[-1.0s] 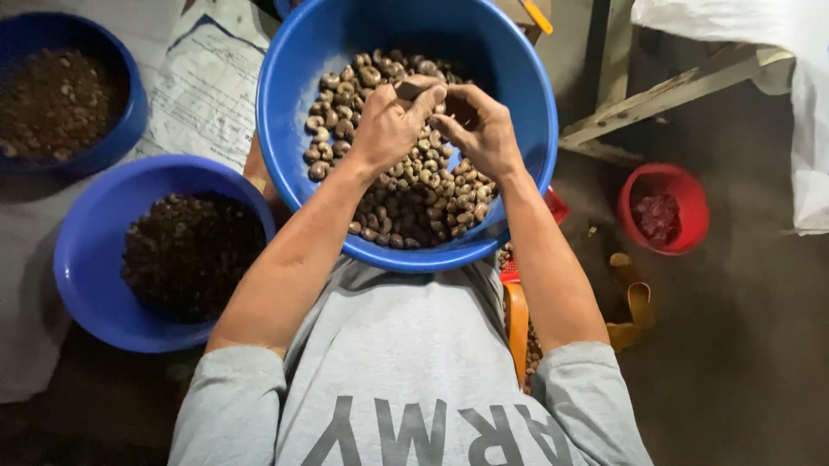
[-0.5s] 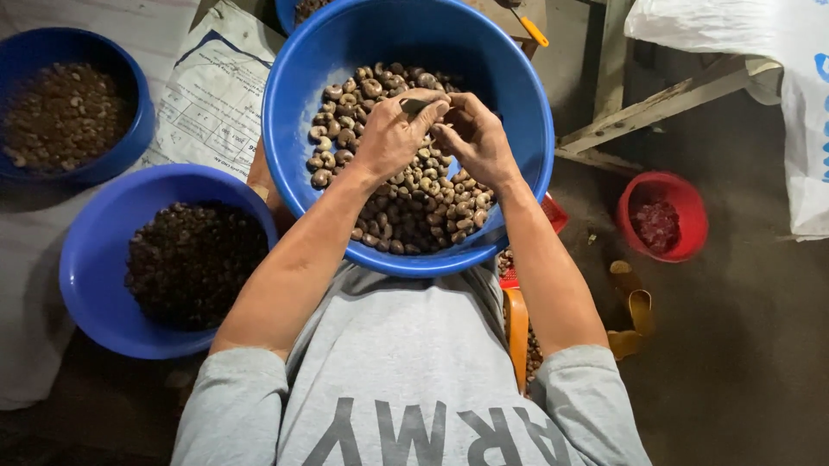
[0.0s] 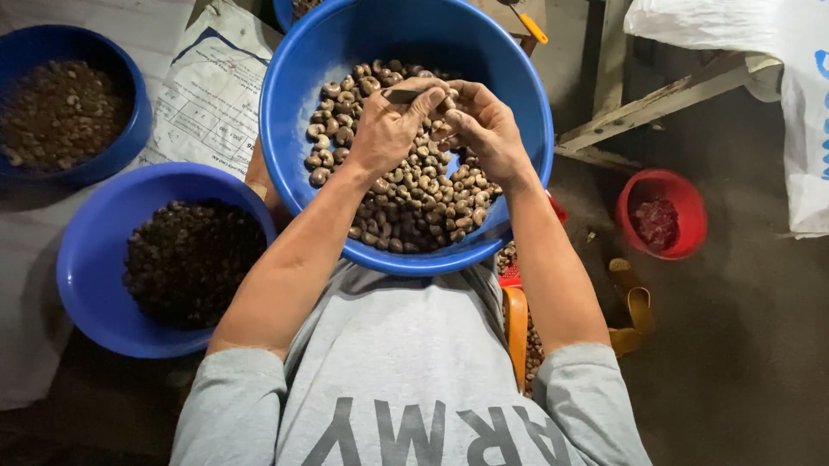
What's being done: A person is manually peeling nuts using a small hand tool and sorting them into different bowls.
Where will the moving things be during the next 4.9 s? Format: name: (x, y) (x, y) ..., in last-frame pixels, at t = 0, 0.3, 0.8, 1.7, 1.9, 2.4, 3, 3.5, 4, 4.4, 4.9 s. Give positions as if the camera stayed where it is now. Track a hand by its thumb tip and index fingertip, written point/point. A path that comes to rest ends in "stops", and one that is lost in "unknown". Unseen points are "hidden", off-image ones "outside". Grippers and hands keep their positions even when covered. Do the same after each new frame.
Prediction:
small dark peeling knife: (405, 95) (409, 100) (411, 98) (418, 118) (415, 117) (426, 118) (424, 117) (415, 104) (410, 102) (408, 99) (401, 99)
left hand: (442, 98)/(452, 90) (445, 103)/(452, 94) (445, 103)/(451, 95) (432, 114)/(434, 109) (430, 113)/(434, 108) (439, 116)/(442, 110) (432, 117)/(428, 117) (442, 106)/(443, 96) (443, 108)/(451, 94) stops
right hand: (449, 114)/(445, 86) (451, 116)/(442, 87) (452, 111)/(439, 95) (547, 278)/(552, 279) (542, 308)/(544, 312) (597, 167)/(604, 149) (456, 157)/(450, 144) (444, 122)/(438, 110) (444, 114)/(445, 93) (444, 120)/(448, 97) (446, 121)/(455, 96)

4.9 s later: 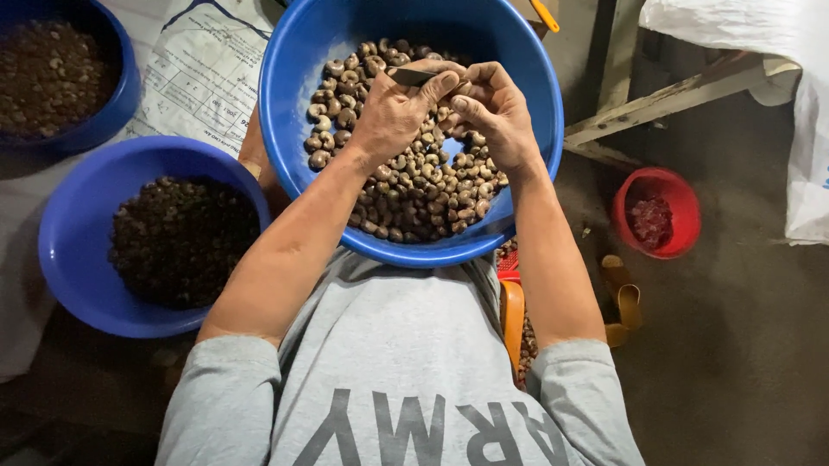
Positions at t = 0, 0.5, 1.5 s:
right hand: (457, 103)/(467, 78) (454, 101)/(465, 78) (452, 97)/(449, 85)

